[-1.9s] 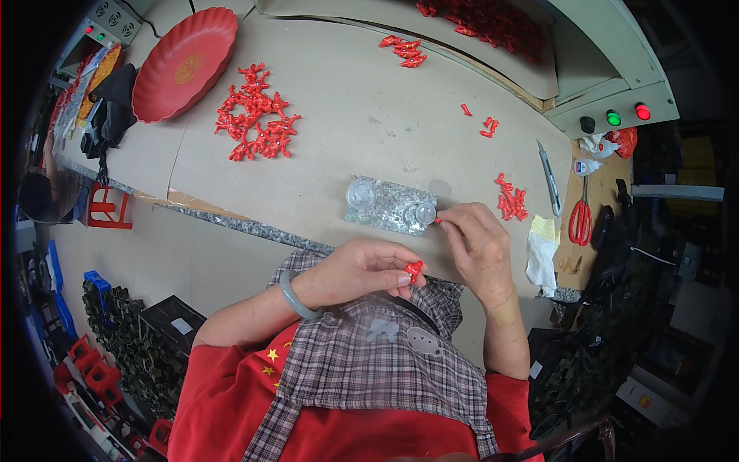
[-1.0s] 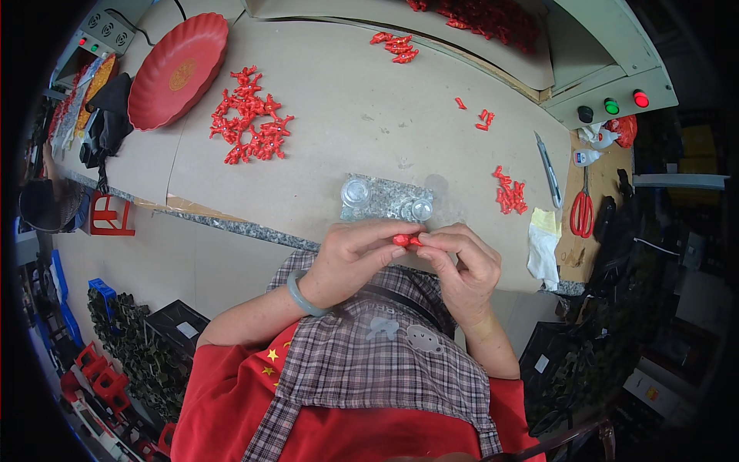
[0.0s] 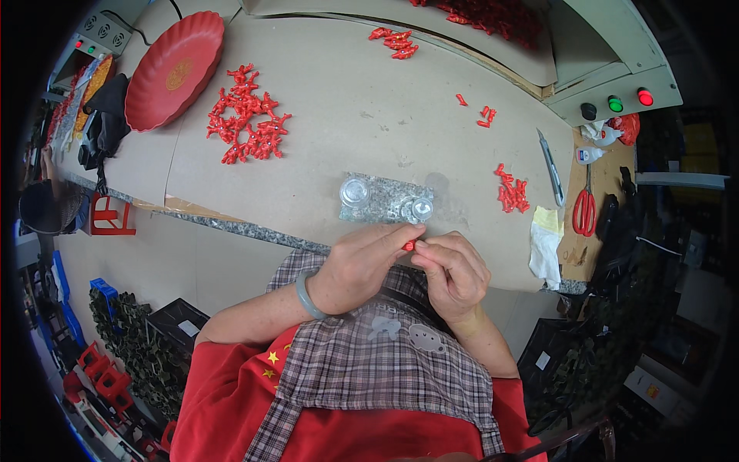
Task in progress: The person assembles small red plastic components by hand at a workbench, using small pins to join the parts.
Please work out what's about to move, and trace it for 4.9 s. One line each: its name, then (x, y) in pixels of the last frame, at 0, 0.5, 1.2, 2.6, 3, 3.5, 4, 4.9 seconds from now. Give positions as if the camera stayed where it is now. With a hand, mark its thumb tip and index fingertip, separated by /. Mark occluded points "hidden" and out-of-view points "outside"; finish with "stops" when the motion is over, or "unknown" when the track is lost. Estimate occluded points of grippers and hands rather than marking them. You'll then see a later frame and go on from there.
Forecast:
small red plastic toy limb: hidden hidden (422, 238) (420, 250) (420, 249) (429, 253) (424, 242) hidden

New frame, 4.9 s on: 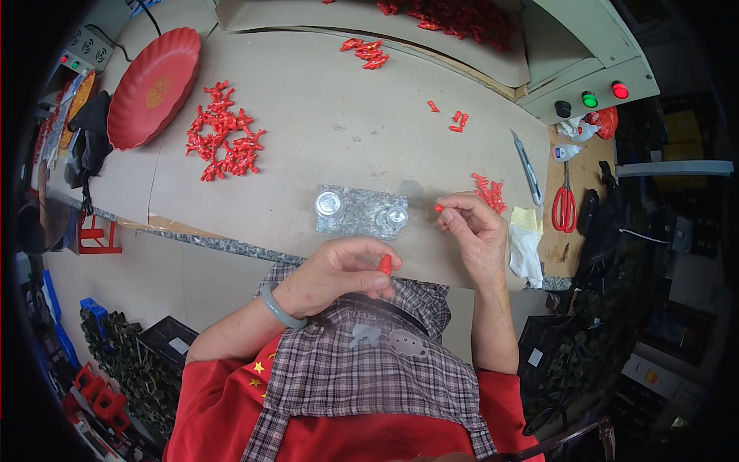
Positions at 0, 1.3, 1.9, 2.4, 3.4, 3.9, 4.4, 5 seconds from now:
red plastic toy body: (386, 266) (388, 266) (389, 266) (387, 262) (390, 251) (392, 257) stops
small red plastic toy limb: (439, 208) (405, 223) (408, 225) (421, 221) (404, 261) (405, 265) stops
left hand: (387, 278)/(397, 263) (384, 279)/(402, 257) (384, 280)/(402, 259) (382, 271)/(400, 253) (382, 260)/(396, 237) (381, 267)/(398, 243) (388, 271)/(399, 248) (387, 270)/(400, 247)
right hand: (442, 213)/(441, 200) (420, 227)/(411, 215) (423, 229)/(414, 219) (430, 224)/(431, 216) (405, 266)/(409, 257) (404, 270)/(408, 259) (399, 271)/(408, 260) (402, 265)/(410, 257)

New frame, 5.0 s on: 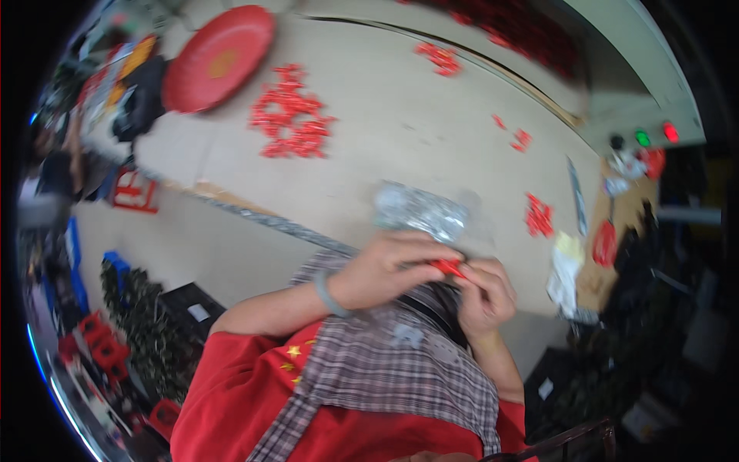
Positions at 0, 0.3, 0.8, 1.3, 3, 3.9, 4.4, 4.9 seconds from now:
red plastic toy body: (445, 267) (458, 273) (455, 267) (452, 274) (453, 268) (351, 132) (330, 95) (344, 95)
small red plastic toy limb: (458, 274) (475, 277) (471, 270) (465, 280) (465, 271) (361, 129) hidden hidden
left hand: (440, 274)/(456, 254) (452, 282)/(467, 263) (448, 278)/(465, 260) (444, 282)/(462, 264) (441, 270)/(459, 256) (349, 142)/(364, 135) (326, 95)/(326, 90) (340, 93)/(336, 91)
right hand: (453, 272)/(463, 266) (475, 278)/(477, 274) (471, 274)/(475, 268) (461, 275)/(469, 273) (461, 273)/(470, 259) (521, 239)/(514, 232) (517, 217)/(513, 211) (523, 214)/(517, 210)

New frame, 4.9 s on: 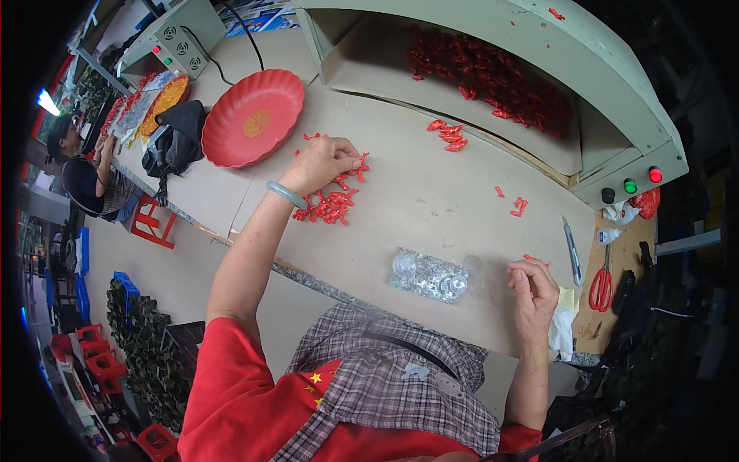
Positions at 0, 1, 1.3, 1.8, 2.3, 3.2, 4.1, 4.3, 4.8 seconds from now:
red plastic toy body: (360, 166) (335, 176) stops
red plastic toy body: (456, 147) (454, 154) (454, 157) (405, 232) (411, 295) (427, 328) (429, 325) (431, 317) (434, 304)
small red plastic toy limb: (500, 192) (500, 192) (500, 192) (491, 237) (478, 288) (464, 288) (469, 291) (470, 297) (455, 307)
left hand: (356, 163)/(353, 160) (456, 150)/(459, 144) (447, 156)/(455, 151) (404, 245)/(405, 223) (409, 301)/(424, 277) (422, 341)/(440, 329) (427, 337)/(443, 324) (428, 327)/(442, 316) (430, 315)/(445, 297)
right hand: (516, 270)/(512, 266) (527, 234)/(525, 228) (512, 196)/(513, 191) (497, 207)/(499, 208) (482, 289)/(481, 280) (471, 291)/(471, 284) (478, 294)/(478, 287) (476, 297)/(474, 292) (459, 315)/(458, 304)

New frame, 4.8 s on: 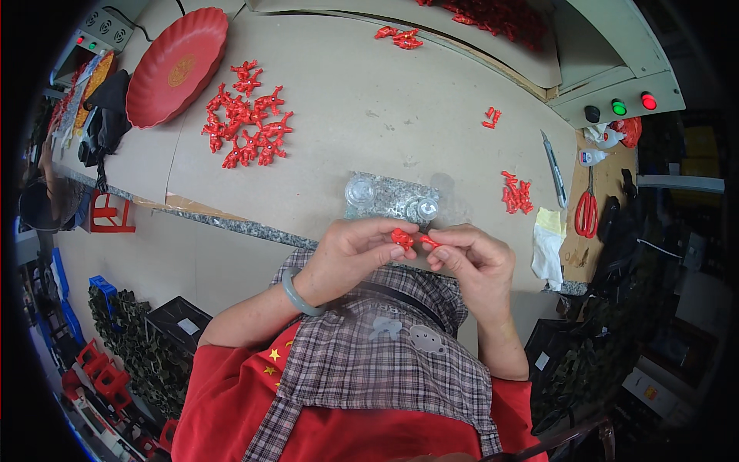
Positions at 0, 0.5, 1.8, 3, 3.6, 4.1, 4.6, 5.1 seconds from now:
red plastic toy body: (402, 239) (403, 242) (404, 246) (404, 255) (404, 254) (405, 254) (408, 249) (411, 247)
small red plastic toy limb: (428, 240) (414, 249) (413, 256) (412, 265) (412, 264) (411, 265) (420, 255) (425, 247)
right hand: (434, 249)/(431, 235) (416, 255)/(422, 244) (409, 259)/(419, 246) (405, 266)/(415, 256) (406, 266)/(416, 255) (406, 265)/(414, 254) (414, 259)/(421, 247) (425, 249)/(422, 238)

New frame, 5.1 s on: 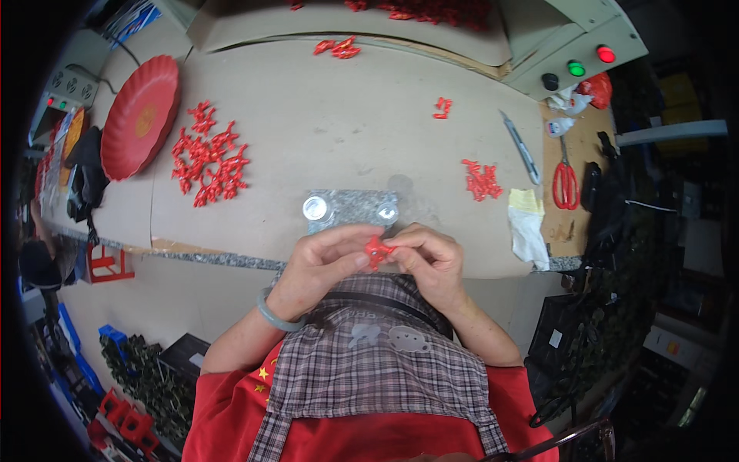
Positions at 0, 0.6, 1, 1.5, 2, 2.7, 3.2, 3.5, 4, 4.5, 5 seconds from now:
red plastic toy body: (376, 252) (371, 255) (371, 262) (370, 258) (370, 258) (379, 279) (381, 278) stops
small red plastic toy limb: hidden hidden (442, 172) (419, 214) (419, 212) (417, 183) stops
small red plastic toy limb: hidden hidden hidden hidden hidden hidden (460, 169) (449, 183) (412, 214) (398, 218) (399, 220)
left hand: (367, 257)/(377, 228) (368, 262)/(373, 239) (371, 275)/(368, 249) (370, 268)/(384, 248) (373, 270)/(382, 251) (379, 296)/(392, 277) (379, 293)/(395, 273) (375, 285)/(397, 262) stops
right hand: (391, 252)/(386, 242) (475, 163)/(478, 155) (446, 179)/(455, 173) (424, 213)/(415, 205) (426, 210)/(415, 204) (488, 167)/(492, 164) (467, 168)/(468, 163) (448, 186)/(448, 180) (419, 216)/(412, 203) (411, 218)/(403, 210) (416, 223)/(405, 214)

